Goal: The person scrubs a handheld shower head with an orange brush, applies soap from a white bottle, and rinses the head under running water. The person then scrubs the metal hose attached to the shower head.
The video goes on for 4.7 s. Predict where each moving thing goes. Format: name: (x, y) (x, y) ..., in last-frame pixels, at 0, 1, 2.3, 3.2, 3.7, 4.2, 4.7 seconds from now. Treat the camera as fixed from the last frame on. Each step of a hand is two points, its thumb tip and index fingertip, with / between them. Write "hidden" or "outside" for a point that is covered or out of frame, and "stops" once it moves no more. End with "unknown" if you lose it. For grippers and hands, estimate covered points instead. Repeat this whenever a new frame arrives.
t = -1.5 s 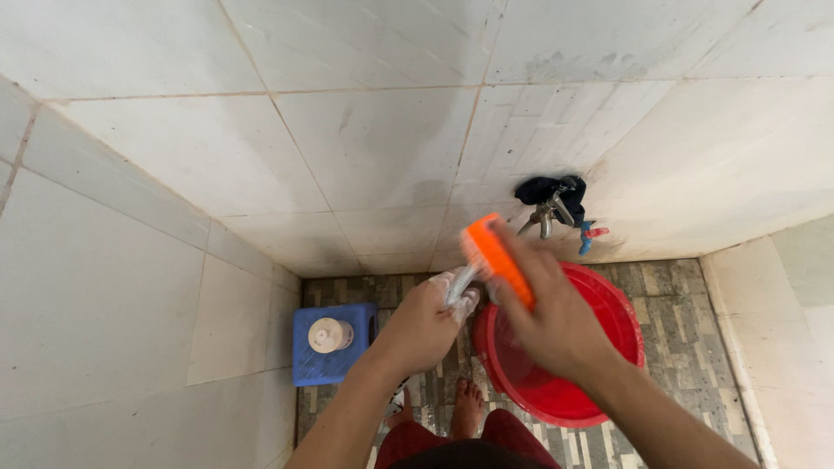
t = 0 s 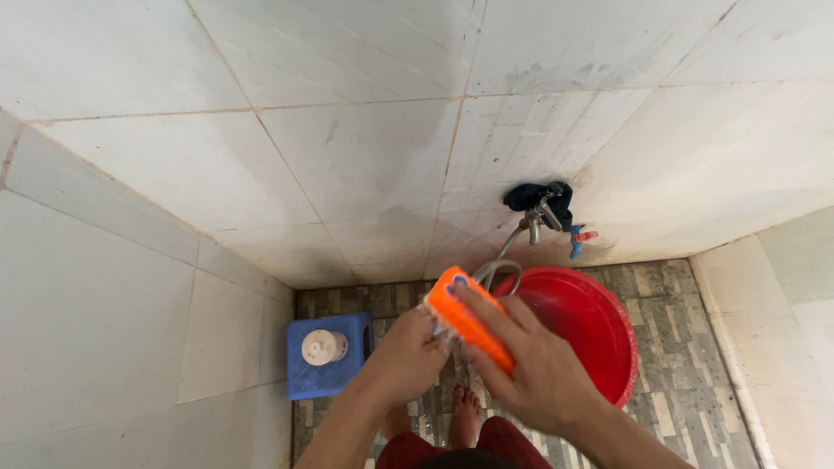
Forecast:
orange scrub brush: (469, 319) (497, 296) (552, 251) (481, 318) (508, 295) (495, 308) (513, 287)
shower head with metal hose: (443, 331) (457, 312) (483, 317) (502, 282) (468, 324) (458, 319) (471, 304)
left hand: (457, 334)/(464, 319) (447, 317)/(453, 307) (477, 346)/(463, 325) (463, 325)/(472, 305) (422, 298)/(495, 303) (459, 319)/(464, 300) (462, 327)/(473, 306)
right hand: (474, 339)/(468, 270) (494, 317)/(501, 257) (587, 247)/(530, 240) (487, 350)/(494, 277) (500, 329)/(505, 260) (495, 311)/(507, 244) (503, 306)/(521, 250)

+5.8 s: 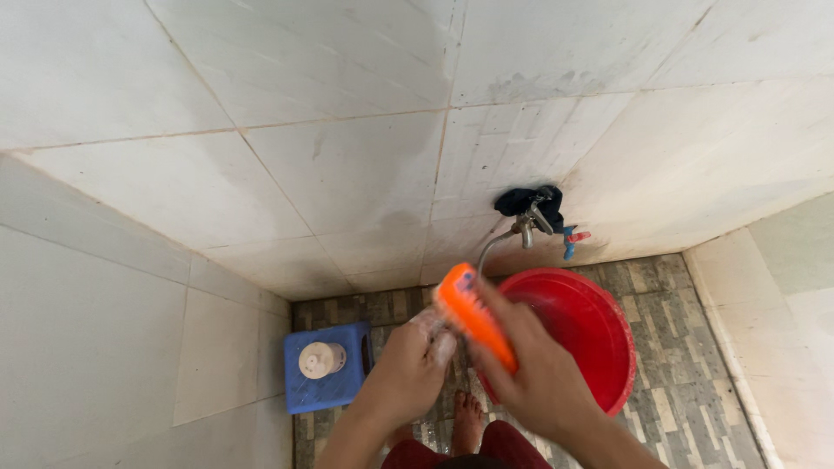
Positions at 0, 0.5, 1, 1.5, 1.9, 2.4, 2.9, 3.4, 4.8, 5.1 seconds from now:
orange scrub brush: (474, 315) (494, 309) (489, 328) (544, 264) (519, 258) (505, 330) (527, 309) (470, 353) (505, 318) (511, 318)
shower head with metal hose: (440, 331) (463, 332) (451, 342) (476, 332) (478, 315) (465, 334) (475, 326) (473, 288) (459, 332) (462, 333)
left hand: (448, 331)/(466, 310) (464, 347)/(476, 320) (464, 368)/(483, 335) (463, 350)/(461, 322) (463, 340)/(470, 339) (465, 351)/(483, 333) (459, 360)/(475, 325) (447, 351)/(464, 314) (455, 344)/(389, 263) (454, 350)/(398, 266)
right hand: (477, 339)/(485, 267) (491, 334)/(505, 273) (490, 353)/(504, 286) (565, 258)/(527, 252) (524, 280)/(534, 219) (504, 366)/(507, 291) (513, 335)/(528, 271) (475, 382)/(480, 314) (492, 350)/(501, 281) (499, 344)/(513, 279)

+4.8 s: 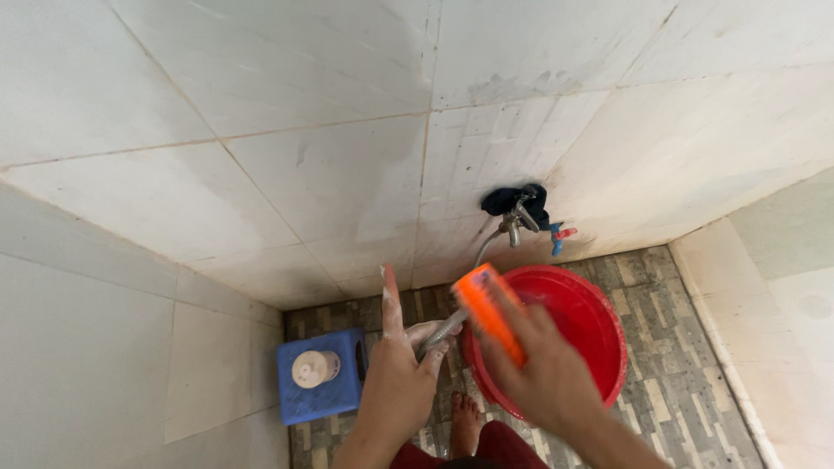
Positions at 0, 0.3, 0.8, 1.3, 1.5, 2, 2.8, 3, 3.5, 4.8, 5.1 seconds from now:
orange scrub brush: (490, 313) (497, 312) (456, 336) (483, 305) (465, 340) (499, 305) (509, 276) (513, 277) (474, 310) (461, 335) (472, 294)
shower head with metal hose: (446, 328) (448, 329) (475, 293) (454, 323) (446, 353) (475, 316) (462, 314) (473, 319) (453, 330) (444, 285) (450, 316)
left hand: (442, 341)/(373, 264) (442, 346)/(382, 267) (439, 341)/(453, 305) (442, 333)/(454, 306) (434, 328)/(442, 294) (461, 343)/(466, 302) (462, 333)/(455, 319) (452, 333)/(469, 342) (448, 337)/(469, 321) (399, 301)/(468, 282) (432, 301)/(458, 281)
right hand: (479, 345)/(485, 276) (486, 339)/(497, 274) (460, 362)/(473, 290) (480, 328)/(501, 274) (465, 352)/(485, 299) (505, 305)/(503, 290) (522, 274)/(492, 265) (510, 281)/(522, 251) (473, 332)/(482, 263) (455, 358)/(484, 286) (465, 320)/(490, 262)

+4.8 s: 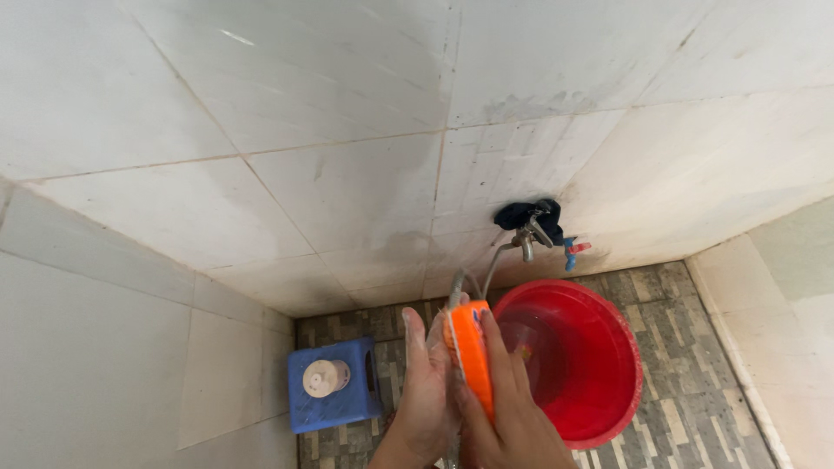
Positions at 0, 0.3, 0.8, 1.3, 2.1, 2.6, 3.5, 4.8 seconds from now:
orange scrub brush: (470, 354) (483, 313) (480, 317) (497, 287) (466, 340) (505, 292) (478, 333) (507, 309)
shower head with metal hose: (455, 302) (460, 334) (458, 325) (475, 322) (486, 286) (459, 314) (486, 282) (475, 319)
left hand: (409, 318)/(479, 300) (443, 319)/(469, 298) (454, 339)/(457, 307) (478, 347)/(484, 321) (454, 329)/(452, 308) (458, 331)/(463, 316) (455, 339)/(464, 311) (475, 333)/(465, 322)
right hand: (465, 378)/(495, 305) (475, 339)/(502, 281) (481, 331)/(502, 267) (490, 313)/(515, 250) (471, 365)/(480, 274) (492, 318)/(505, 244) (481, 365)/(477, 285) (516, 304)/(504, 285)

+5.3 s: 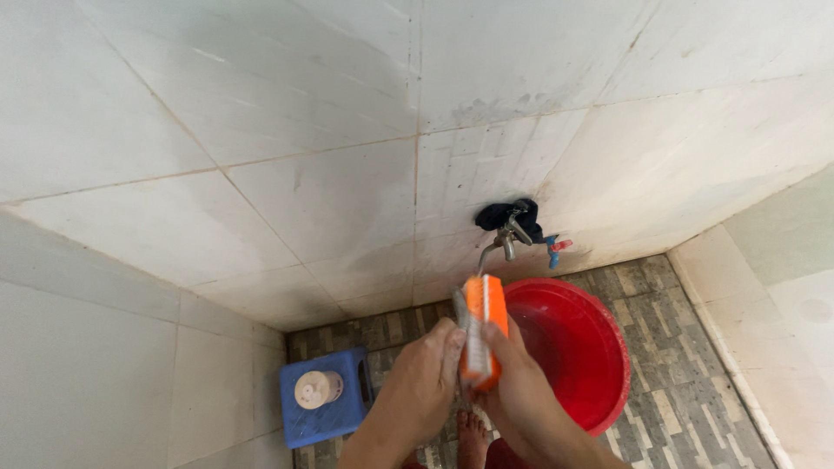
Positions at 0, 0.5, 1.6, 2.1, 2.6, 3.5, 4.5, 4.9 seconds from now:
orange scrub brush: (483, 331) (481, 327) (487, 294) (487, 312) (500, 311) (487, 309) (497, 297) (480, 303)
shower head with metal hose: (460, 310) (460, 344) (458, 319) (459, 317) (458, 327) (441, 328) (451, 321) (440, 322)
left hand: (457, 330)/(457, 351) (451, 325)/(460, 351) (433, 318)/(453, 349) (446, 320)/(460, 340) (459, 338)/(459, 312) (447, 335)/(421, 298) (442, 337)/(410, 299) (440, 335)/(410, 291)
right hand: (494, 327)/(483, 312) (486, 335)/(488, 272) (483, 310)/(496, 257) (487, 322)/(507, 262) (505, 307)/(507, 290) (483, 338)/(488, 268) (484, 329)/(492, 260) (475, 337)/(482, 263)

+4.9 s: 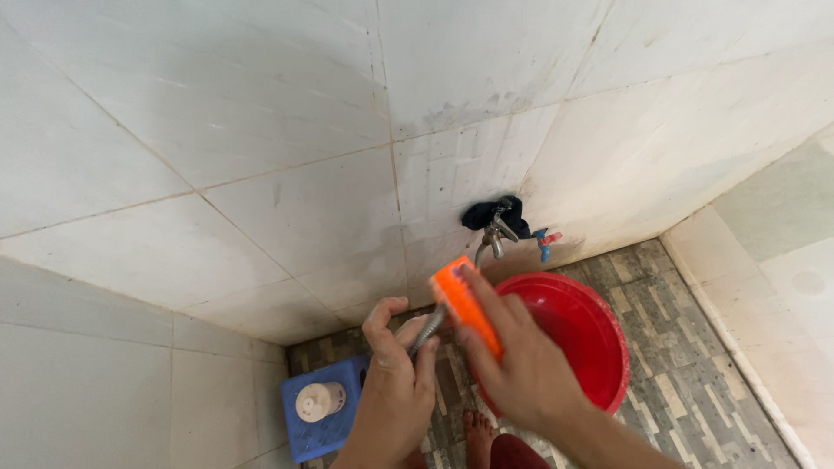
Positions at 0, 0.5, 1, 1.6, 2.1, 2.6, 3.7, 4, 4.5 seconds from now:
orange scrub brush: (467, 306) (465, 318) (440, 341) (470, 308) (478, 318) (489, 317) (476, 325) (465, 323) (485, 292)
shower head with metal hose: (429, 328) (428, 342) (462, 284) (426, 311) (444, 352) (465, 309) (448, 346) (441, 339) (454, 323)
left hand: (429, 340)/(397, 300) (436, 352)/(404, 288) (441, 333)/(442, 294) (432, 343)/(439, 299) (434, 334)/(458, 312) (456, 339)/(446, 292) (440, 352)/(429, 306) (438, 347)/(417, 294) (441, 348)/(424, 293)
right hand: (463, 341)/(466, 267) (472, 347)/(473, 275) (452, 367)/(444, 289) (466, 329)/(484, 266) (472, 337)/(499, 279) (485, 326)/(518, 286) (471, 365)/(469, 293) (461, 361)/(453, 289) (477, 322)/(482, 257)

